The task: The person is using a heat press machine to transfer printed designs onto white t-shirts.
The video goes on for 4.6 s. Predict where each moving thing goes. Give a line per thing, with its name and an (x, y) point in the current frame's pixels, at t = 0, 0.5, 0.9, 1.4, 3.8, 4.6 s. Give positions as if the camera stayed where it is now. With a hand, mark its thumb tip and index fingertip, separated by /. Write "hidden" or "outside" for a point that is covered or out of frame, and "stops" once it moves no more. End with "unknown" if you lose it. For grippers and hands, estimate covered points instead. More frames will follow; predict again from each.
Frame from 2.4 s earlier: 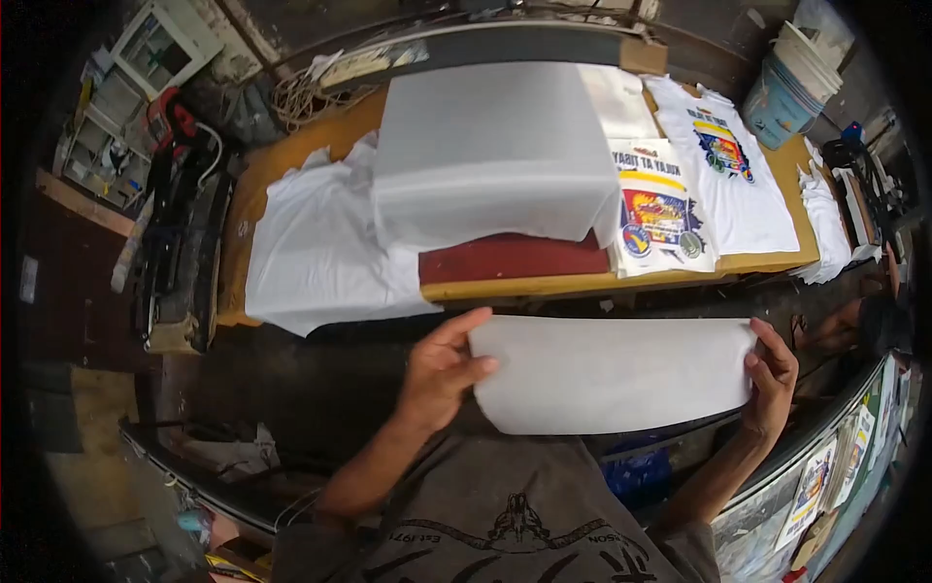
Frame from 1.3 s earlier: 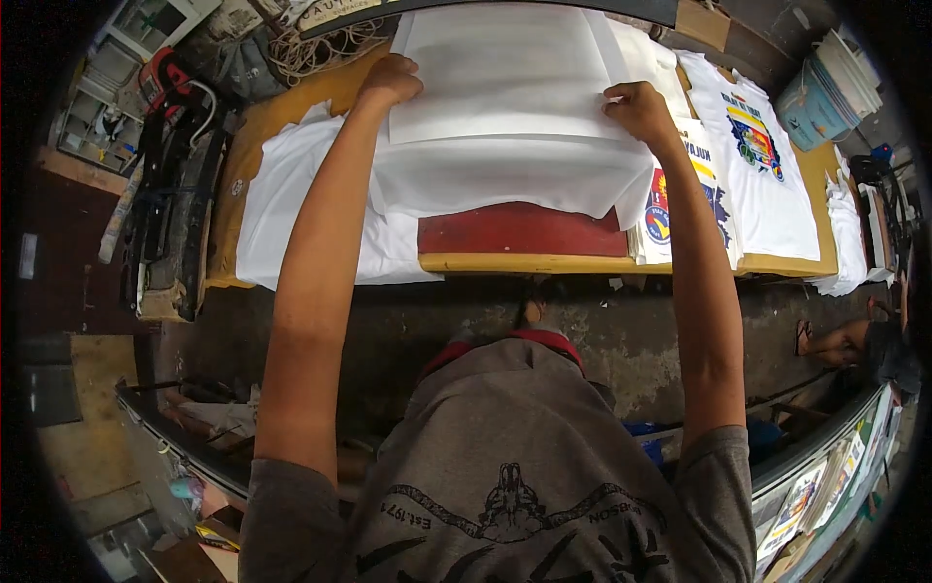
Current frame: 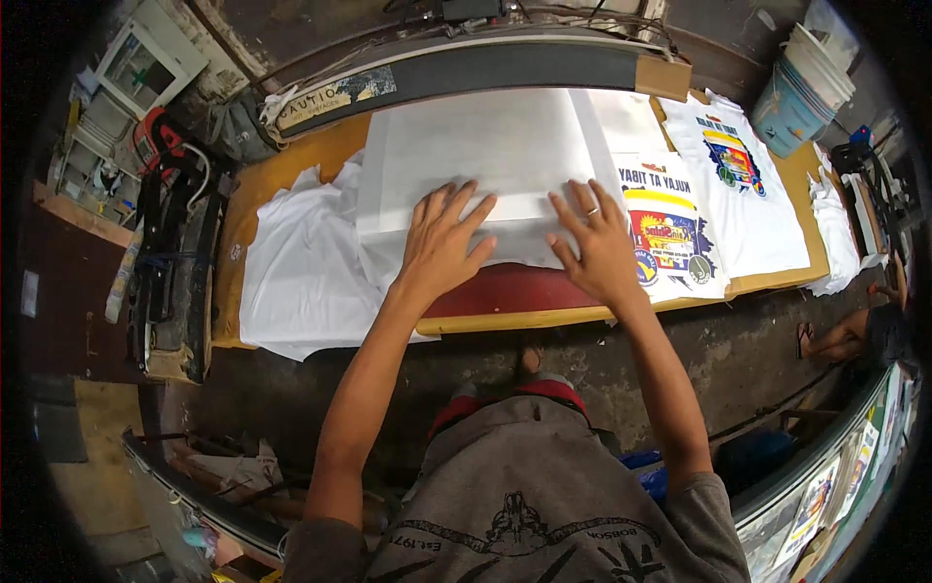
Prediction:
black heat press lid with handle: (488, 66) (488, 66) (488, 66) (488, 66) (484, 92) (460, 101)
left hand: (489, 241)/(492, 199) (419, 260)/(406, 217) (412, 267)/(401, 222) (410, 268)/(399, 224) (387, 461)/(372, 446) (464, 58)/(477, 55)
right hand: (559, 234)/(558, 197) (569, 245)/(576, 203) (575, 254)/(576, 213) (568, 253)/(569, 212) unknown

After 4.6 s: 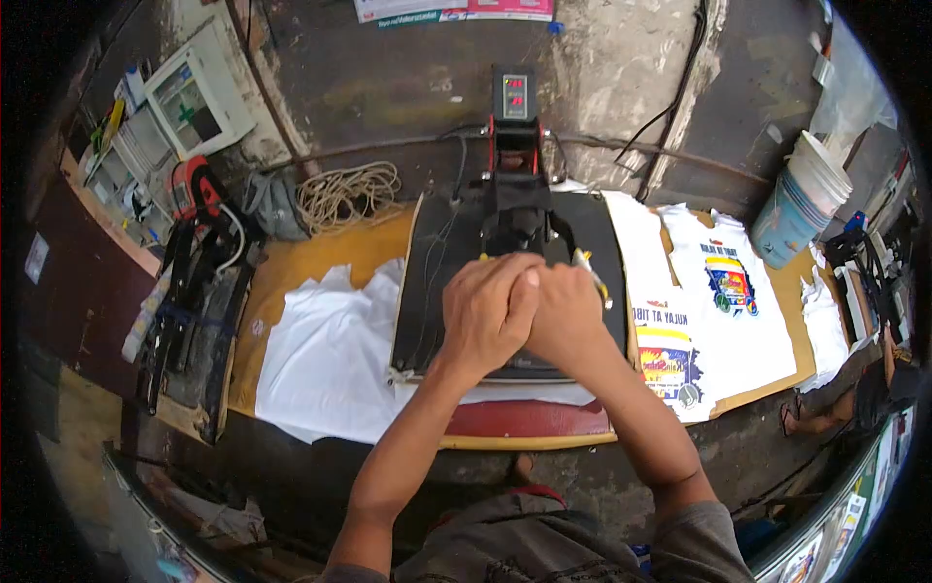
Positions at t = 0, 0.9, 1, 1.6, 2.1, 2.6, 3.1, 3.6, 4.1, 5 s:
black heat press lid with handle: (510, 284) (524, 292) (528, 291) (532, 282) (528, 278) (522, 269) (528, 272) (535, 276) (534, 273) (580, 287)
left hand: (528, 275)/(536, 262) (520, 293)/(519, 297) (520, 293)/(515, 299) (488, 281)/(476, 292) (512, 263)/(492, 285) (485, 267)/(473, 286) (493, 269)/(478, 285) (499, 272)/(485, 287) (500, 270)/(485, 284) (614, 398)/(610, 387)
right hand: (510, 300)/(524, 301) (515, 426)/(520, 393) (527, 438)/(532, 408) (684, 535)/(702, 527) (754, 569)/(775, 562) stops

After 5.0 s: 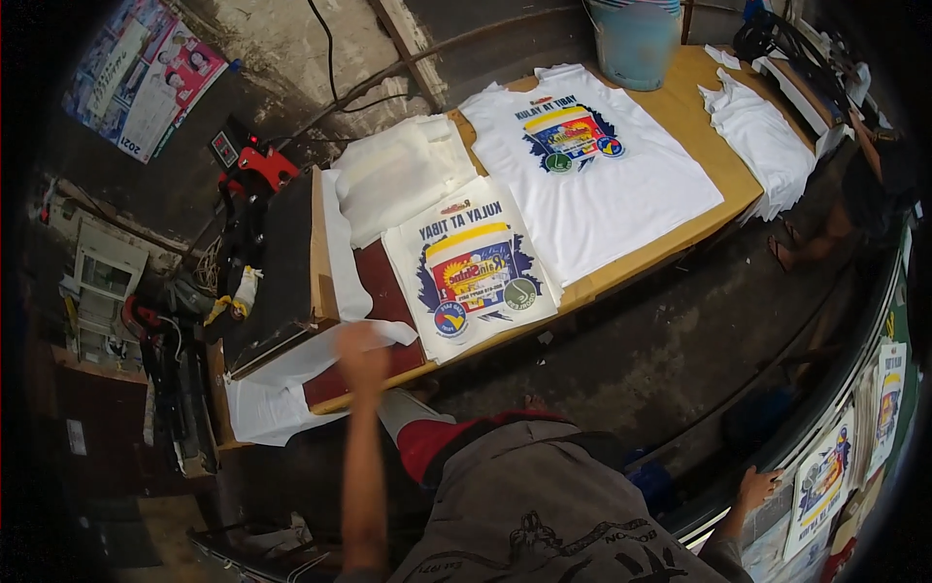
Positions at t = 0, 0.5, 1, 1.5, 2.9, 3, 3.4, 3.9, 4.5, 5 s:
left hand: (367, 338)/(360, 329) (459, 353)/(457, 335) (501, 412)/(502, 399) (463, 454)/(464, 441) (600, 442)/(593, 438) (593, 452)/(586, 448) (568, 472)/(558, 461) (499, 540)/(482, 535) (479, 561)/(462, 558) (472, 539)/(459, 536)
right hand: (756, 472)/(784, 470) (746, 473)/(777, 474) (745, 473)/(778, 474) (747, 471)/(781, 470) (805, 416)/(813, 403) (807, 415)/(813, 402) (808, 412)/(814, 398) (808, 405)/(813, 397) (810, 405)/(819, 398) (795, 356)/(809, 341)

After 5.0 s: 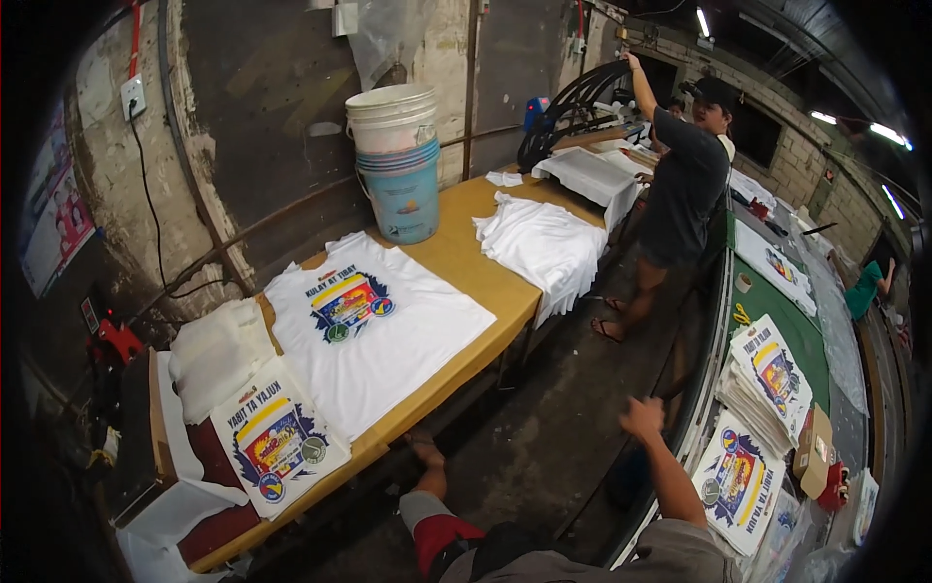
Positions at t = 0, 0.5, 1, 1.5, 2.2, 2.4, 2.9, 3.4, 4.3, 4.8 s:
right hand: (622, 415)/(634, 393) (553, 196)/(594, 167) (607, 573)/(604, 570) outside outside (614, 578)/(617, 579) outside outside/(585, 574) (647, 471)/(651, 463) (651, 468)/(658, 461)

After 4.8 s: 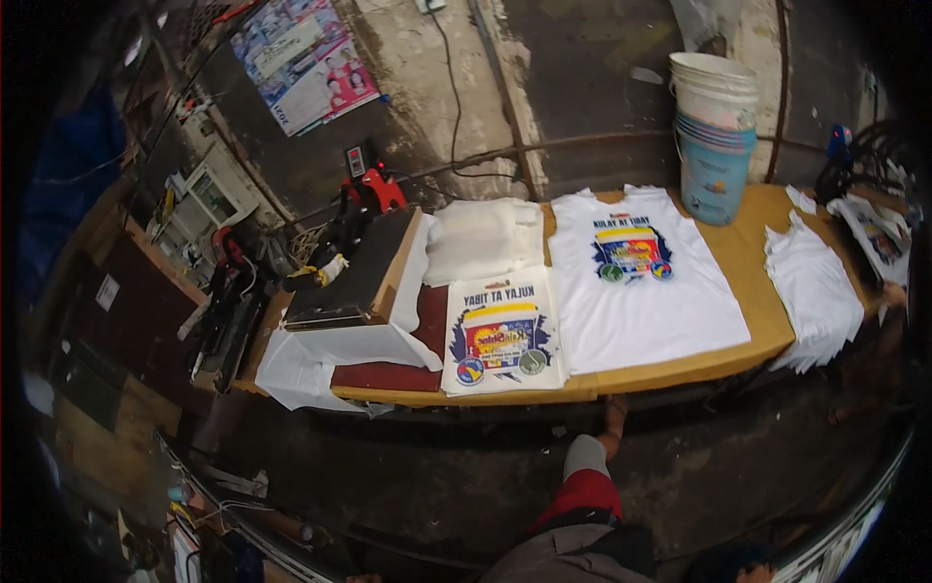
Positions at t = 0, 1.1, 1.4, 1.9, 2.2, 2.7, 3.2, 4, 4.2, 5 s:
left hand: (381, 575)/(373, 578) (384, 574)/(375, 579) (387, 566)/(378, 569) (393, 551)/(385, 553) (395, 542)/(387, 545) (393, 536)/(384, 540) (389, 548)/(380, 552) (378, 571)/(370, 580) stops

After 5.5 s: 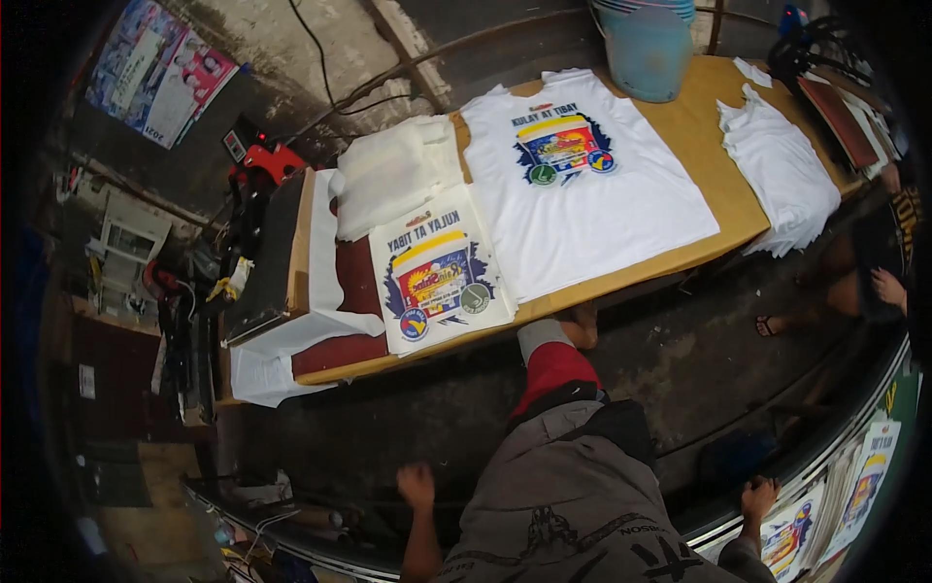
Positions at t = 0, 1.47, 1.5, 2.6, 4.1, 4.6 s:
left hand: (424, 471)/(422, 471) (501, 310)/(489, 308) (496, 310)/(485, 309) (482, 302)/(483, 301) (467, 308)/(464, 302) (464, 306)/(464, 301)

